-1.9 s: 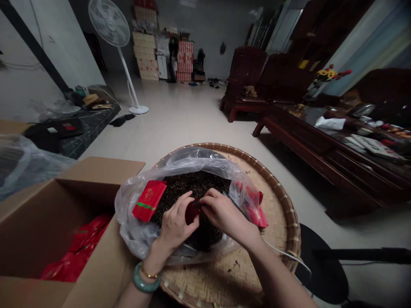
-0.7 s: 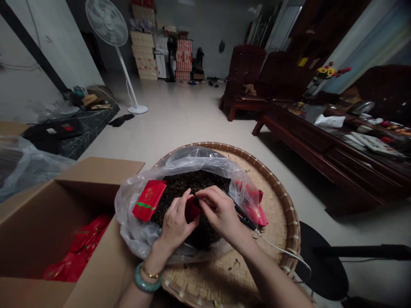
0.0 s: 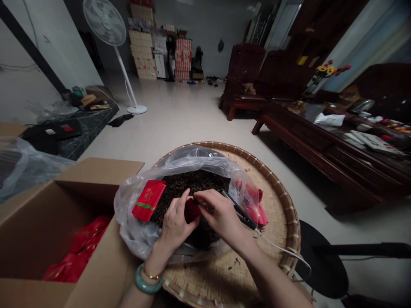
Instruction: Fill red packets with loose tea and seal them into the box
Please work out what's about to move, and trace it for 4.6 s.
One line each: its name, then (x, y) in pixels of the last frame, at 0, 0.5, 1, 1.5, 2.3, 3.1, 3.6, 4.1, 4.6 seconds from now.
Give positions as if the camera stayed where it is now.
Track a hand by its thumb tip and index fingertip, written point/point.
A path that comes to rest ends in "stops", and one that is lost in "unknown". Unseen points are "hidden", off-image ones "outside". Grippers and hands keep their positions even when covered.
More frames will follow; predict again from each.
red tea packet with green stripe: (191, 210) (191, 210) (188, 212) (190, 210) (189, 211) (187, 218) (188, 219) (190, 212) (196, 224)
left hand: (195, 213)/(189, 189) (195, 213)/(188, 189) (194, 214)/(187, 189) (194, 213)/(188, 189) (194, 215)/(187, 190) (189, 223)/(187, 198) (190, 223)/(190, 200) (192, 218)/(194, 201) (200, 207)/(197, 208)
right hand: (203, 204)/(193, 199) (199, 207)/(193, 204) (192, 205)/(188, 204) (202, 208)/(196, 211) (198, 214)/(194, 210) (200, 228)/(198, 230) (197, 223)/(197, 224) (202, 215)/(200, 217) (201, 213)/(208, 221)

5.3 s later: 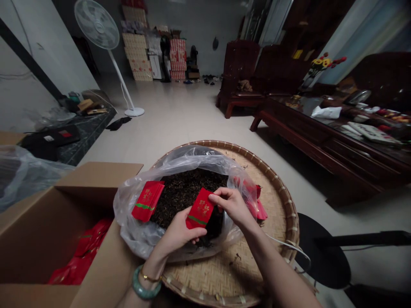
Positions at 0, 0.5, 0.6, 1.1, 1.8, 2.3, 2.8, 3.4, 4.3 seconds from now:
red tea packet with green stripe: (200, 210) (199, 225) (199, 224) (199, 224) (201, 225) (203, 223) (204, 230) (204, 228) (207, 235)
black handheld heat sealer: (237, 208) (237, 208) (237, 208) (231, 206) (226, 214) (227, 206) (220, 208) (220, 205) (242, 211)
left hand: (207, 233)/(204, 218) (203, 207)/(203, 210) (204, 208)/(203, 210) (208, 215)/(206, 212) (211, 220)/(208, 214) (211, 222)/(208, 215) (214, 227)/(212, 217) (213, 225)/(210, 218) (210, 212)/(209, 219)
right hand: (208, 196)/(211, 202) (201, 206)/(206, 209) (202, 206)/(207, 211) (220, 205)/(220, 193) (222, 223)/(218, 204) (220, 214)/(218, 202) (214, 216)/(211, 205) (215, 210)/(213, 201) (212, 214)/(213, 222)

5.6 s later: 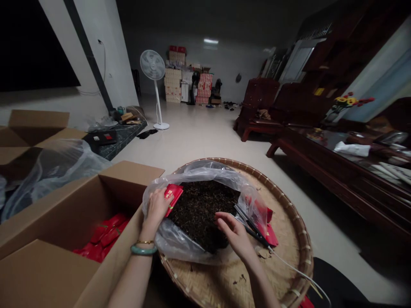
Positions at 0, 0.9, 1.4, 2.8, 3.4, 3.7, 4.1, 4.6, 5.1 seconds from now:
red tea packet with green stripe: (171, 198) (209, 229) (213, 222) (207, 223) (192, 209) stops
left hand: (171, 195)/(168, 189) (213, 222)/(210, 222) (204, 217)/(206, 216) (208, 230)/(210, 214) (196, 214)/(190, 200) stops
right hand: (218, 219)/(215, 215) (219, 217)/(215, 209) (215, 223)/(212, 220) (209, 226)/(206, 233) (204, 211)/(202, 194) (201, 213)/(202, 200) (203, 218)/(202, 205) (209, 210)/(207, 204) (220, 197)/(217, 191)

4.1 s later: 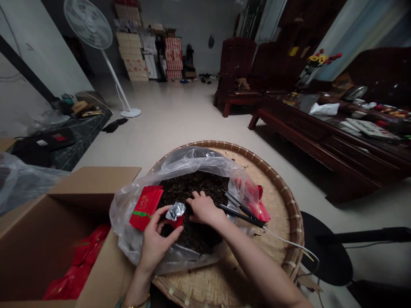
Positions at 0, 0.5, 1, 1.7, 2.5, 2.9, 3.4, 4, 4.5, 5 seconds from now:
red tea packet with green stripe: (176, 216) (177, 216) (179, 217) (184, 219) (190, 221) (193, 220) (191, 222) (189, 220) (189, 223) (192, 222)
left hand: (179, 225)/(171, 208) (182, 225)/(172, 208) (183, 225)/(174, 208) (188, 227)/(179, 211) (192, 229)/(185, 212) (196, 227)/(189, 210) (196, 226)/(190, 209) (195, 225)/(188, 209) (194, 227)/(188, 212) (197, 227)/(191, 212)
right hand: (192, 219)/(189, 204) (197, 208)/(194, 202) (206, 195)/(203, 187) (212, 192)/(206, 186) (214, 193)/(209, 189) (222, 187)/(215, 186) (219, 189)/(203, 191) (216, 205)/(202, 186) (201, 217)/(194, 207) (195, 210)/(187, 197)

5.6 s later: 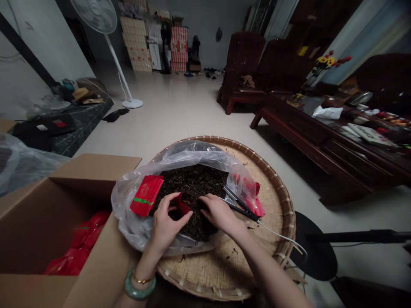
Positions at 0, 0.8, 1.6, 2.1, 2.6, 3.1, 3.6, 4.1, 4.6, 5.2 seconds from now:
red tea packet with green stripe: (182, 207) (186, 206) (186, 212) (188, 213) (190, 206) (200, 219) (202, 217) (203, 216) (206, 215) (204, 217)
left hand: (188, 210)/(180, 195) (191, 210)/(184, 196) (191, 214)/(184, 203) (193, 215)/(186, 205) (194, 216)/(185, 196) (205, 226)/(204, 213) (208, 219)/(206, 211) (208, 239)/(206, 218) (209, 231)/(206, 218) (208, 210)/(204, 202)
right hand: (204, 210)/(199, 202) (199, 200)/(192, 190) (201, 212)/(193, 204) (203, 209)/(197, 207) (198, 207)/(197, 211) (202, 205)/(214, 216) (206, 215)/(210, 215) (218, 216)/(218, 218) (209, 216)/(211, 220) (209, 212)/(210, 202)

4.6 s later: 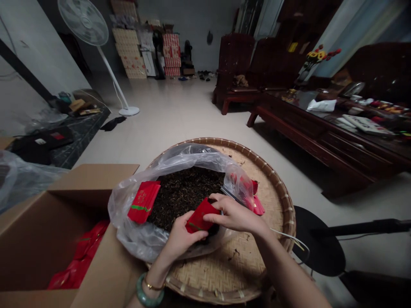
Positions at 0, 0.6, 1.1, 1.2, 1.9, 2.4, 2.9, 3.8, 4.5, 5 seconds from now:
black handheld heat sealer: (231, 197) (231, 197) (231, 197) (231, 197) (231, 197) (231, 197) (231, 197) (233, 200) (226, 202) (218, 202)
left hand: (207, 234)/(204, 221) (203, 213)/(200, 205) (202, 209)/(201, 208) (204, 210)/(203, 210) (205, 212)/(205, 215) (203, 203)/(203, 210) (211, 211)/(209, 203) (212, 212)/(208, 207) (211, 214)/(208, 209) (215, 219)/(211, 213)
right hand: (204, 218)/(207, 223) (205, 214)/(206, 205) (207, 209)/(210, 211) (208, 208)/(210, 210) (207, 209)/(212, 212) (205, 202)/(210, 203) (203, 201)/(206, 203) (227, 207)/(223, 191) (223, 209)/(218, 200) (214, 210)/(208, 201)

